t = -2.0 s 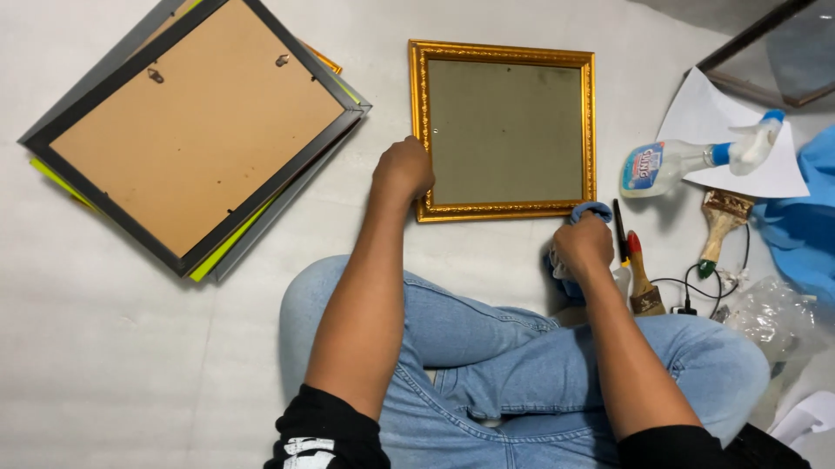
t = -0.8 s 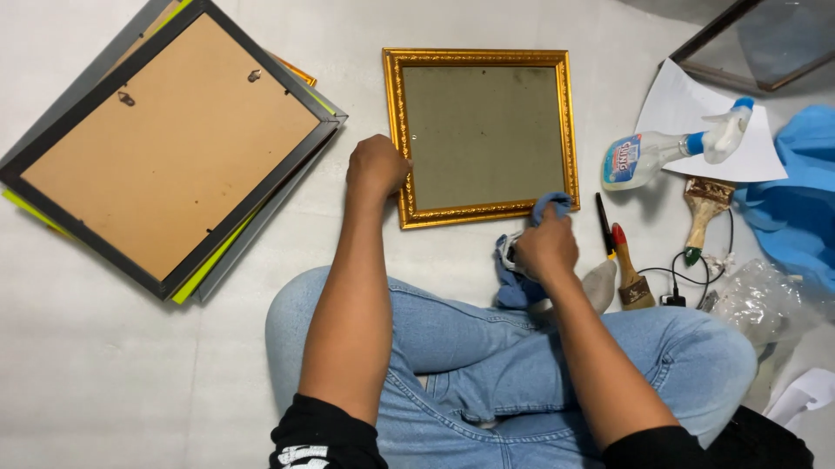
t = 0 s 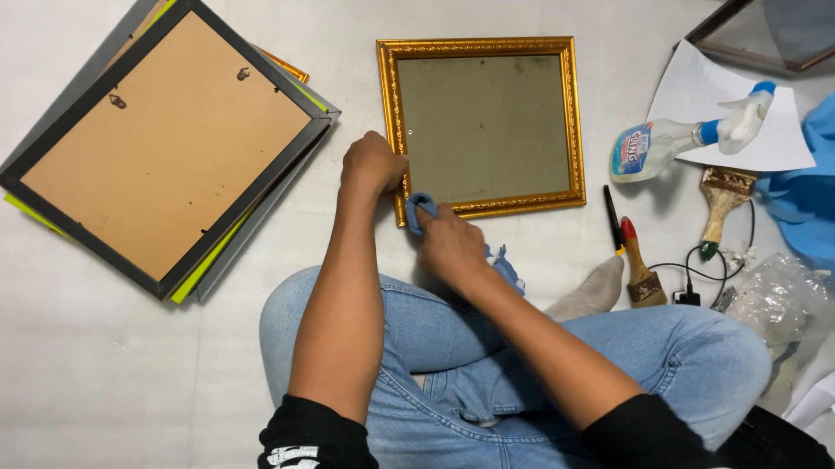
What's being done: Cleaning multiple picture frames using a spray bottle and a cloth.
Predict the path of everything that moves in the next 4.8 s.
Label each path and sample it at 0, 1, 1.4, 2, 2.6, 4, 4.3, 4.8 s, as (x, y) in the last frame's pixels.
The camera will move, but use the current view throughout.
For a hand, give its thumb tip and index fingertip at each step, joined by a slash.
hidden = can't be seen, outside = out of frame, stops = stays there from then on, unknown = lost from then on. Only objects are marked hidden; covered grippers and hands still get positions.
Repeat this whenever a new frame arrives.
gold picture frame: (481, 129) (483, 130) (478, 132) (484, 124) (489, 127) (448, 104) stops
blue and white cloth: (459, 241) (469, 266) (532, 260) (481, 249) (525, 231) (556, 221) (547, 222) (449, 240)
left hand: (408, 163)/(383, 160) (400, 167)/(384, 153) (399, 159)/(382, 158) (424, 164)/(398, 176) (391, 128)/(357, 115) (397, 157)/(376, 166) (399, 153)/(386, 162) (398, 151)/(388, 161)
right hand: (427, 248)/(421, 212) (407, 259)/(413, 245) (528, 227)/(533, 230) (485, 190)/(475, 213) (522, 188)/(531, 183) (521, 209)/(537, 196) (514, 208)/(531, 203) (392, 237)/(405, 238)

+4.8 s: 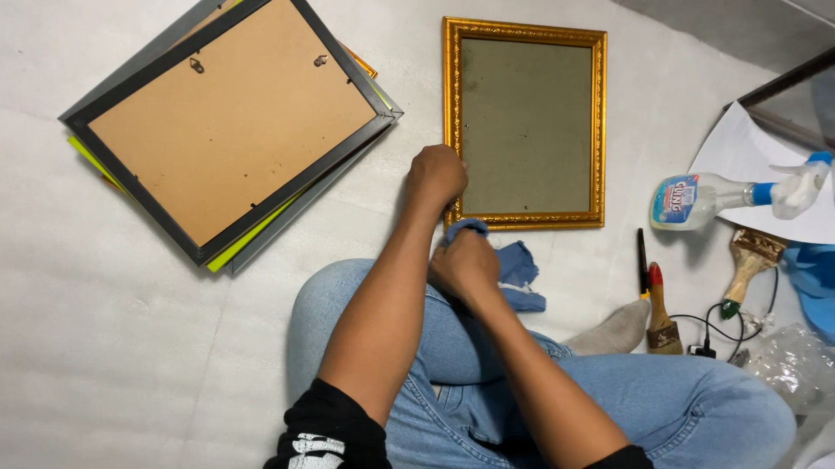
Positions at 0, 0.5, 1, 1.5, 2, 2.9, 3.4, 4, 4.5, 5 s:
gold picture frame: (524, 125) (532, 128) (528, 129) (529, 128) (528, 135) (513, 196) (534, 185) (531, 194) (541, 172) (529, 171)
blue and white cloth: (498, 264) (502, 264) (524, 246) (529, 258) (604, 256) (589, 333) (664, 229) (643, 244) (630, 252) (615, 259)
left hand: (462, 166)/(447, 173) (464, 167)/(449, 178) (455, 166)/(442, 176) (455, 166)/(444, 176) (456, 175)/(444, 182) (476, 134)/(439, 149) (497, 128)/(460, 145) (477, 143)/(434, 162) (464, 137)/(422, 126) (441, 142)/(416, 112)
right hand: (443, 251)/(451, 253) (487, 271)/(488, 254) (525, 252)/(523, 224) (478, 253)/(474, 221) (610, 237)/(602, 220) (573, 311)/(577, 314) (631, 209)/(660, 223) (634, 214)/(649, 213) (630, 217)/(652, 216) (633, 238)/(635, 225)

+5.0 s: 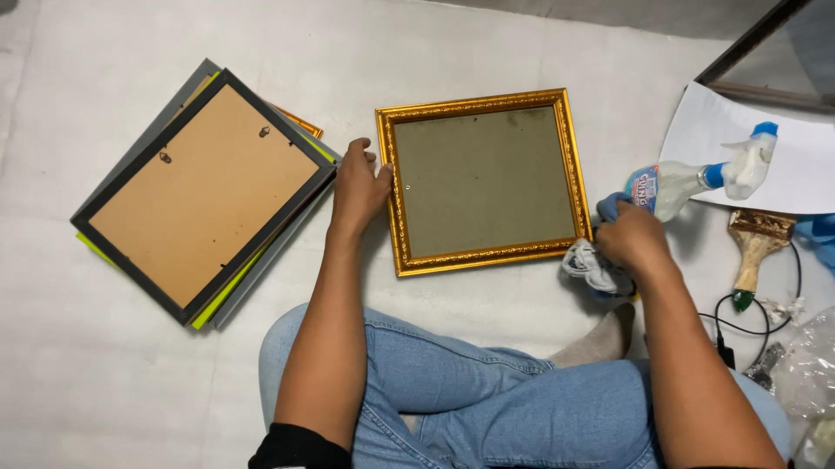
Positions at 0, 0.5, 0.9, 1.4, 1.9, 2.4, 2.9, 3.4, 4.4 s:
blue and white cloth: (598, 253) (589, 278) (534, 272) (514, 263) (536, 279) (593, 166) (610, 252) (469, 269) (454, 238)
left hand: (389, 170)/(365, 147) (402, 195)/(384, 206) (408, 191)/(388, 196) (406, 186)/(397, 202) (408, 189)/(393, 189) (408, 186)/(386, 178) (408, 183)/(388, 177) (403, 184)/(397, 181) (392, 183)/(393, 162)
right hand: (609, 228)/(614, 215) (598, 258)/(603, 234) (503, 269)/(514, 244) (516, 276)/(512, 243) (527, 272)/(519, 262) (588, 137)/(576, 115) (582, 265)/(584, 243) (430, 259)/(441, 253) (429, 262)/(424, 241)

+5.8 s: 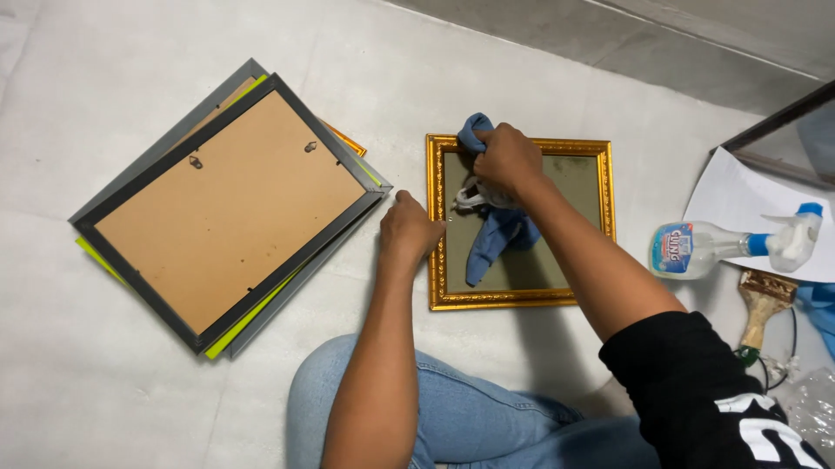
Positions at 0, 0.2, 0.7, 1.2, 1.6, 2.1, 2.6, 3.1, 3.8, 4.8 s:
blue and white cloth: (492, 208) (530, 194) (587, 207) (600, 336) (530, 323) (494, 315) (573, 324) (604, 310) (602, 208) (490, 261)
left hand: (440, 224)/(408, 208) (439, 226)/(404, 209) (438, 227)/(402, 209) (439, 224)/(402, 206) (440, 219)/(404, 200) (437, 217)/(406, 199) (445, 218)/(409, 199) (445, 222)/(425, 181) (430, 221)/(418, 175) (426, 213)/(424, 173)
right hand: (485, 159)/(471, 140) (541, 161)/(534, 144) (614, 186)/(607, 173) (618, 323)/(614, 314) (498, 319)/(525, 297) (468, 322)/(465, 290) (582, 320)/(568, 290) (610, 292)/(612, 278) (603, 218)/(600, 211) (475, 228)/(464, 216)

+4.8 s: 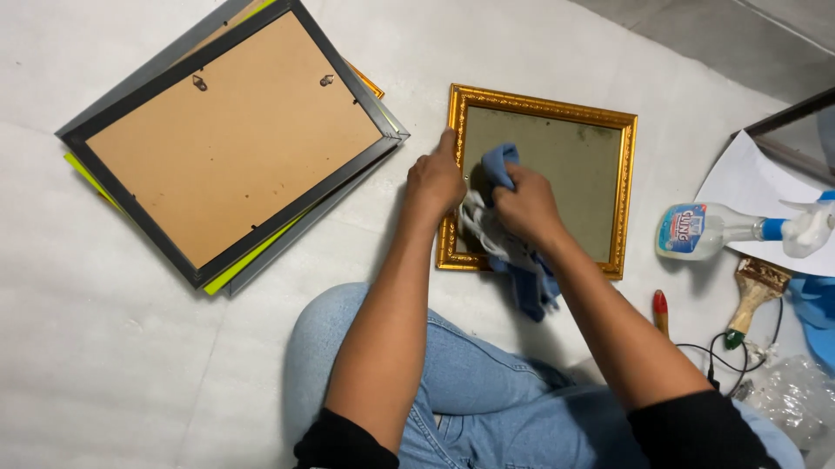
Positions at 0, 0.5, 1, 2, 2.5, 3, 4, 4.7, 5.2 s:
blue and white cloth: (509, 232) (491, 230) (504, 203) (602, 195) (599, 201) (576, 290) (531, 303) (488, 292) (492, 252)
left hand: (449, 177)/(450, 135) (454, 170)/(451, 134) (462, 179)/(453, 142) (458, 184)/(449, 143) (456, 187)/(451, 144) (450, 180)/(445, 138) (453, 175)/(446, 131) (456, 179)/(441, 133) (439, 165)/(424, 156)
right hand: (498, 197)/(486, 184) (476, 217)/(468, 197) (498, 177)/(484, 140) (607, 174)/(611, 144) (614, 169)/(610, 159) (566, 291)/(575, 278) (497, 290)/(512, 283) (461, 301)/(439, 274) (494, 292)/(476, 237)

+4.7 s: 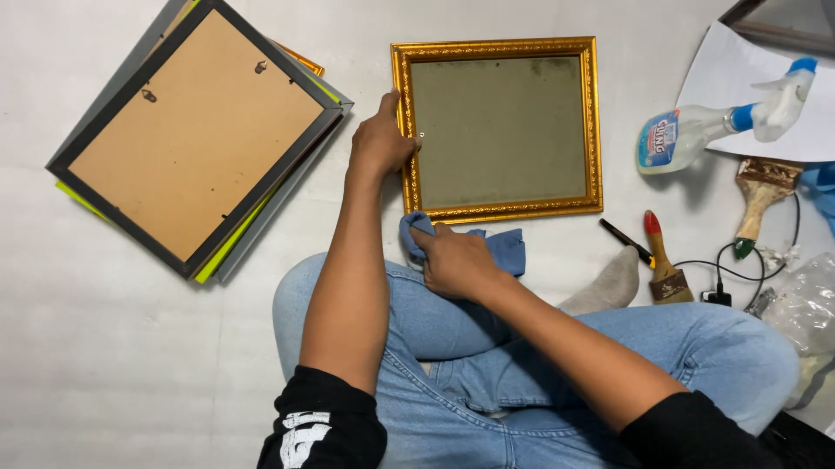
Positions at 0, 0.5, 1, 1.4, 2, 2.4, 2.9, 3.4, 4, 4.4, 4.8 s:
gold picture frame: (498, 129) (515, 126) (497, 125) (488, 121) (494, 124) (484, 128) (488, 126) (477, 135) (490, 138) (485, 143) (483, 140)
blue and white cloth: (463, 245) (466, 205) (460, 167) (449, 134) (470, 202) (551, 204) (588, 192) (579, 223) (587, 167) (586, 204) (592, 249)
left hand: (417, 140)/(395, 97) (401, 130)/(387, 124) (398, 160)/(399, 170) (386, 159)/(393, 169) (410, 125)/(380, 88) (402, 129)/(375, 88) (420, 144)/(382, 128) (407, 121)/(379, 116) (456, 154)/(416, 89) (450, 161)/(412, 95) (447, 156)/(406, 97)
right hand: (434, 257)/(415, 236) (474, 244)/(449, 194) (436, 153)/(424, 137) (405, 77)/(409, 52) (430, 238)/(423, 234) (537, 229)/(515, 227) (604, 186)/(593, 168) (592, 210)/(568, 200) (587, 134)/(581, 107) (581, 204)/(578, 177) (598, 251)/(559, 248)

